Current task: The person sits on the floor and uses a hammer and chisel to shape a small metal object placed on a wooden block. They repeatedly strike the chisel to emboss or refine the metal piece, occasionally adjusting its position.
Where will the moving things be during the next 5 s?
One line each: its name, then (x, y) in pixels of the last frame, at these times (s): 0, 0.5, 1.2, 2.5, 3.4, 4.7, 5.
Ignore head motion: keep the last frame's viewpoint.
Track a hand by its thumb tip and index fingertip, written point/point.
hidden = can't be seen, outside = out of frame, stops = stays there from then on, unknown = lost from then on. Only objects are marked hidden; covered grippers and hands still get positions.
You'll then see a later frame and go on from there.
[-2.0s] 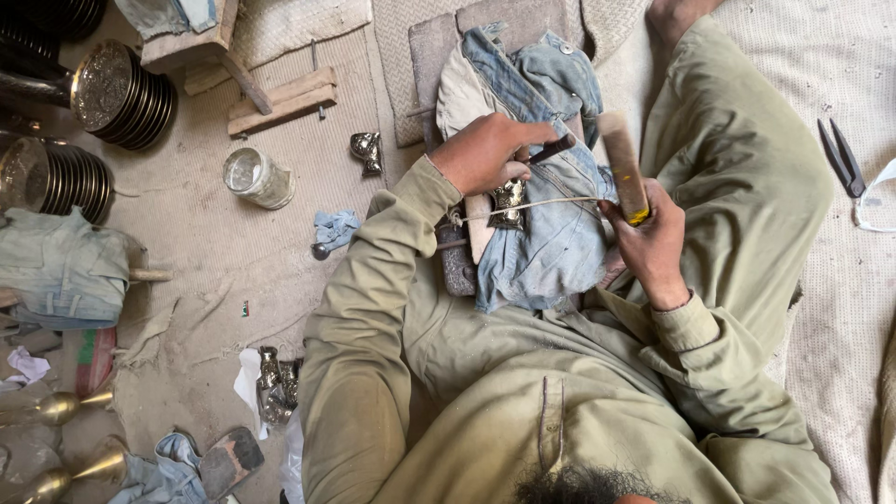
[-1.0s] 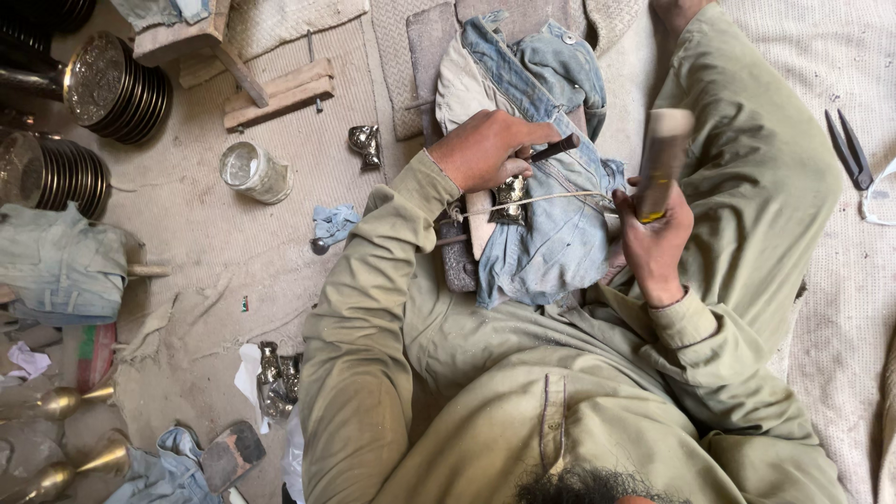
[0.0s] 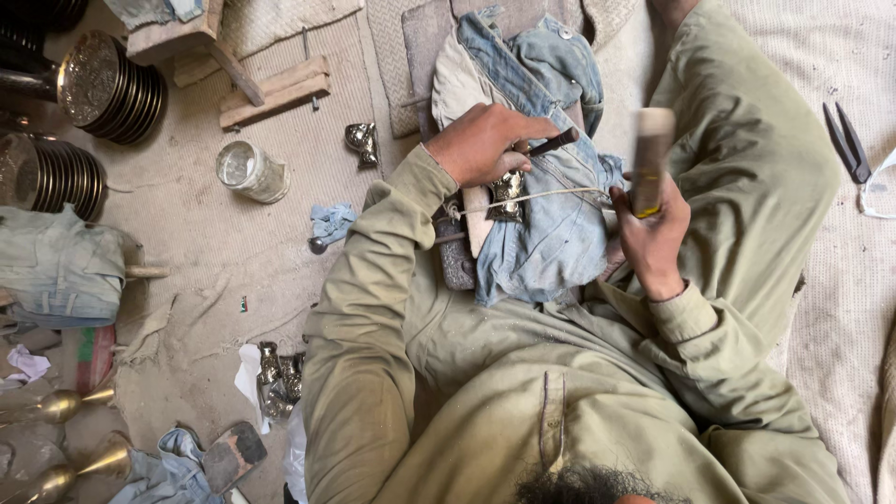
wooden mallet stick with yellow end: (650, 168) (616, 166) (617, 172) (636, 175) (556, 133) (498, 140) (487, 136)
dark metal chisel: (552, 144) (553, 145) (552, 148) (523, 138) (493, 179) (474, 182) (468, 180)
left hand: (530, 170)/(558, 129) (532, 170)/(560, 132) (529, 172)/(559, 137) (531, 161)/(549, 122) (487, 194)/(483, 176) (498, 179)/(481, 186) (491, 178)/(470, 171)
right hand: (615, 192)/(630, 178) (614, 194)/(629, 179) (618, 193)/(636, 181) (620, 193)/(626, 187) (547, 194)/(550, 170) (532, 139)/(441, 123) (518, 126)/(446, 119)

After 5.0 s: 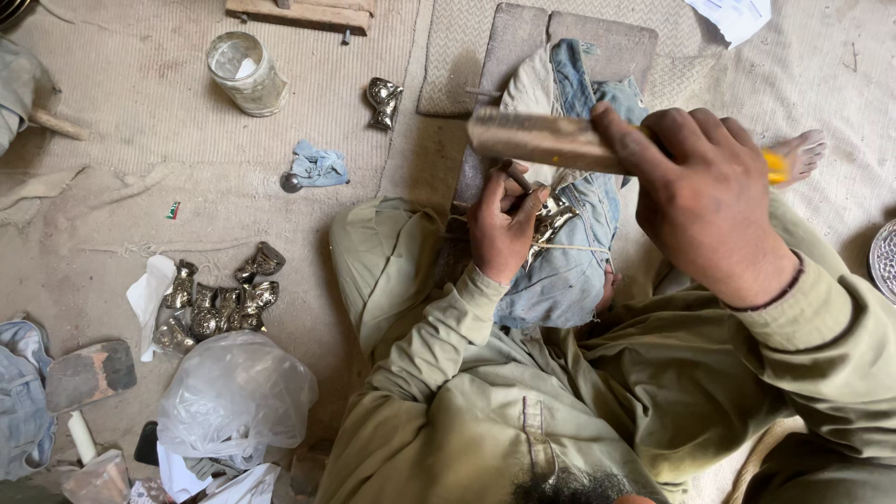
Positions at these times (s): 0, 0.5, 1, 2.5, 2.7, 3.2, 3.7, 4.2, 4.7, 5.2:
wooden mallet stick with yellow end: (623, 150) (643, 163) (638, 149) (592, 167) (580, 182) (624, 176) (669, 159) (677, 157) (676, 144) (683, 149)
dark metal chisel: (519, 182) (527, 185) (525, 173) (517, 194) (515, 211) (512, 200) (546, 173) (544, 172) stops
left hand: (543, 190)/(526, 175) (548, 187)/(531, 183) (548, 189)/(533, 168) (539, 192)/(518, 182) (543, 196)/(528, 182) (536, 188)/(516, 173) (563, 187)/(543, 149) (564, 189)/(544, 156) stops
right hand: (652, 155)/(598, 116) (649, 160)/(600, 127) (664, 150)/(613, 121) (596, 174)/(560, 131) (596, 192)/(550, 146) (638, 175)/(597, 133) (694, 155)/(645, 112) (693, 148)/(654, 117) (705, 151)/(658, 118) (700, 136)/(662, 106)

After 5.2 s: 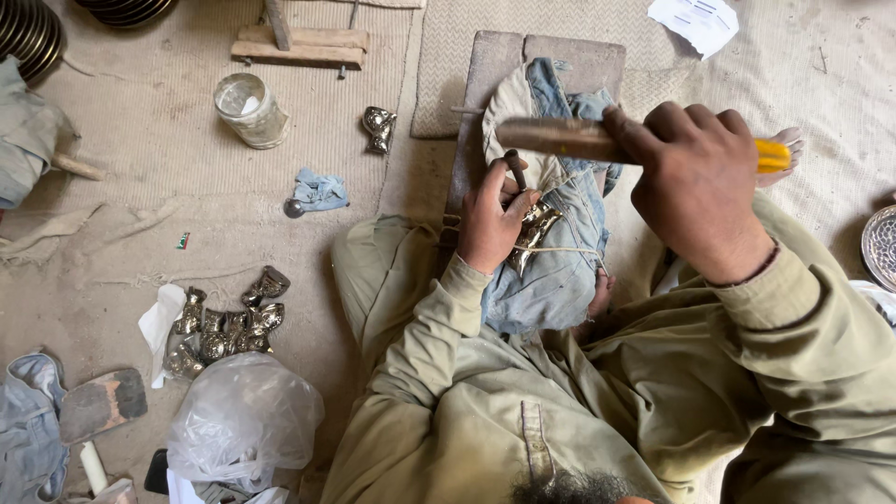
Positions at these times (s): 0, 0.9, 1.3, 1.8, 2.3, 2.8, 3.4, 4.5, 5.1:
wooden mallet stick with yellow end: (637, 144) (610, 153) (566, 166) (557, 151) (506, 183) (628, 109) (826, 362) (628, 235) (612, 216)
dark metal chisel: (517, 172) (500, 189) (497, 204) (485, 224) (514, 279) (414, 195) (414, 192) (485, 196) (533, 208)
small embossed brass cup: (533, 230) (533, 230) (533, 230) (533, 230) (507, 227) (528, 226) stops
left hand: (539, 192)/(521, 165) (524, 190)/(504, 190) (522, 197)/(502, 186) (507, 234)/(498, 221) (519, 275)/(519, 260) (430, 201)/(420, 184) (431, 198)/(421, 187) (504, 210)/(497, 195) (540, 223)/(538, 195)
right hand: (651, 132)/(614, 108) (600, 142)/(574, 118) (588, 162)/(547, 133) (577, 180)/(573, 155) (516, 214)/(521, 187) (598, 173)/(634, 136) (800, 367)/(786, 359) (604, 281)/(618, 264) (617, 251)/(632, 216)

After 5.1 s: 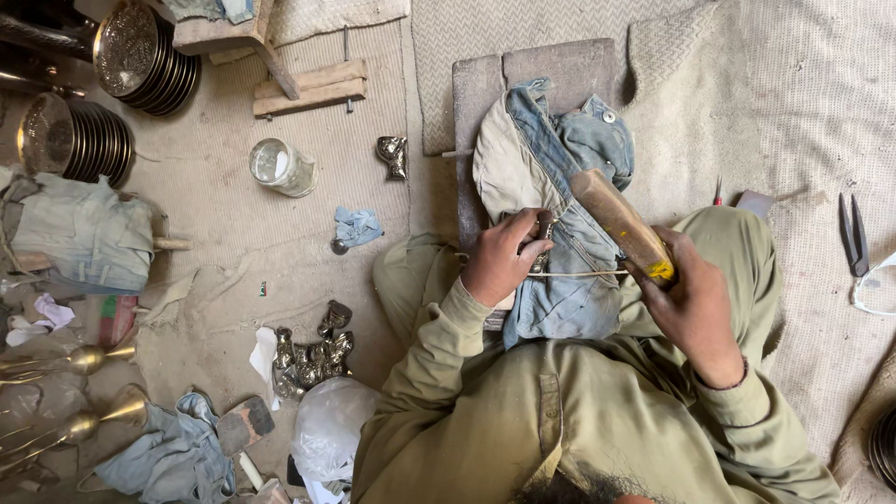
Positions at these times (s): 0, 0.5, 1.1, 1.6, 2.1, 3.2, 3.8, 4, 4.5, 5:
wooden mallet stick with yellow end: (626, 231) (618, 230) (607, 228) (621, 223) (641, 214) (658, 210) (635, 227) (617, 225) (624, 224) (638, 217)
right hand: (635, 271)/(650, 229) (657, 269)/(648, 214) (664, 263)/(650, 214) (661, 256)/(655, 212) (653, 250)/(650, 212) (662, 254)/(654, 213) (650, 248)/(657, 222) (658, 253)/(651, 220) stops

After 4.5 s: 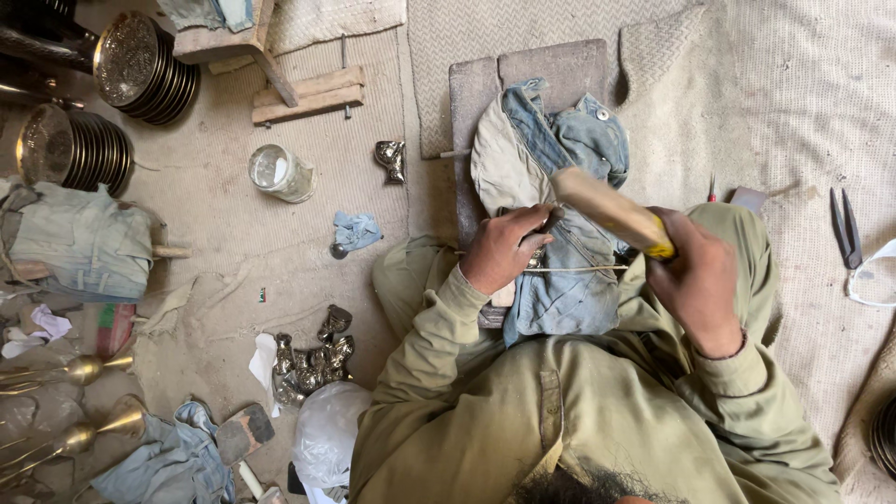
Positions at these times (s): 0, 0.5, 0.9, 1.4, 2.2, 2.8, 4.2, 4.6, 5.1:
wooden mallet stick with yellow end: (617, 217) (631, 210) (627, 216) (610, 223) (610, 235) (626, 185) (670, 228) (647, 215) (691, 207)
dark metal chisel: (549, 221) (549, 217) (552, 220) (547, 226) (547, 230) (511, 174) (577, 199) (580, 205) (593, 199)
left hand: (551, 236)/(547, 208) (552, 236)/(551, 209) (552, 236)/(552, 207) (554, 237)/(555, 210) (552, 236)/(556, 212) (533, 184)/(523, 164) (574, 227)/(589, 176) (581, 230)/(600, 181) (585, 230)/(602, 184)
right hand: (647, 245)/(645, 216) (650, 245)/(649, 221) (649, 244)/(650, 223) (649, 252)/(649, 234) (650, 266)/(647, 235) (590, 246)/(589, 227) (640, 273)/(658, 260) (659, 247)/(676, 215) (671, 235)/(690, 204)

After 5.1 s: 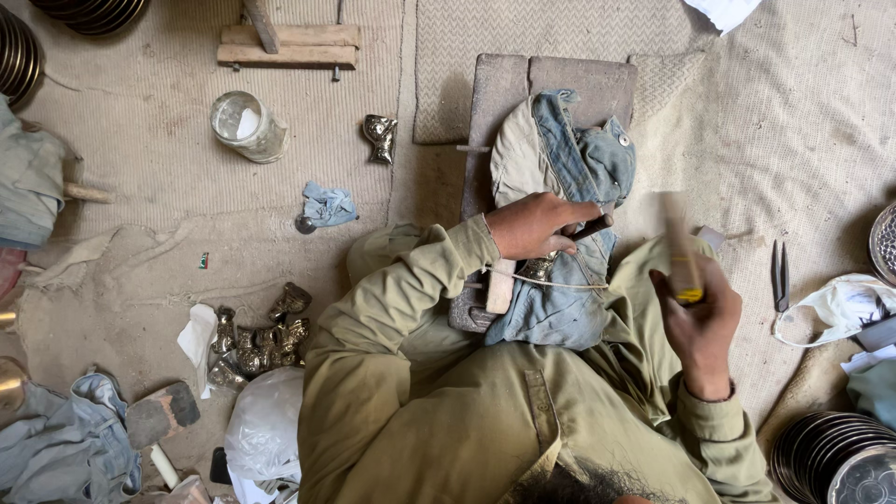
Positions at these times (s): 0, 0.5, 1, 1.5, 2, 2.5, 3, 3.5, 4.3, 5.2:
wooden mallet stick with yellow end: (680, 252) (680, 242) (648, 246) (696, 240) (639, 242) (657, 234) (681, 228) (691, 223) (669, 226) (683, 220)
dark metal chisel: (588, 228) (589, 226) (587, 229) (587, 228) (585, 223) (589, 213) stops
left hand: (576, 256)/(599, 215) (577, 256)/(602, 212) (575, 256)/(600, 216) (574, 255)/(596, 213) (575, 247)/(595, 210) (583, 239)/(596, 196) (578, 240)/(596, 195) (579, 241)/(598, 194) (580, 236)/(600, 193) (580, 232)/(602, 190)
right hand: (658, 275)/(680, 249) (657, 276)/(669, 250) (656, 272)/(674, 239) (653, 268)/(671, 246) (655, 273)/(668, 248) (631, 279)/(654, 249) (671, 269)/(696, 230) (683, 262)/(697, 225) (690, 258)/(697, 223) (674, 256)/(696, 222)

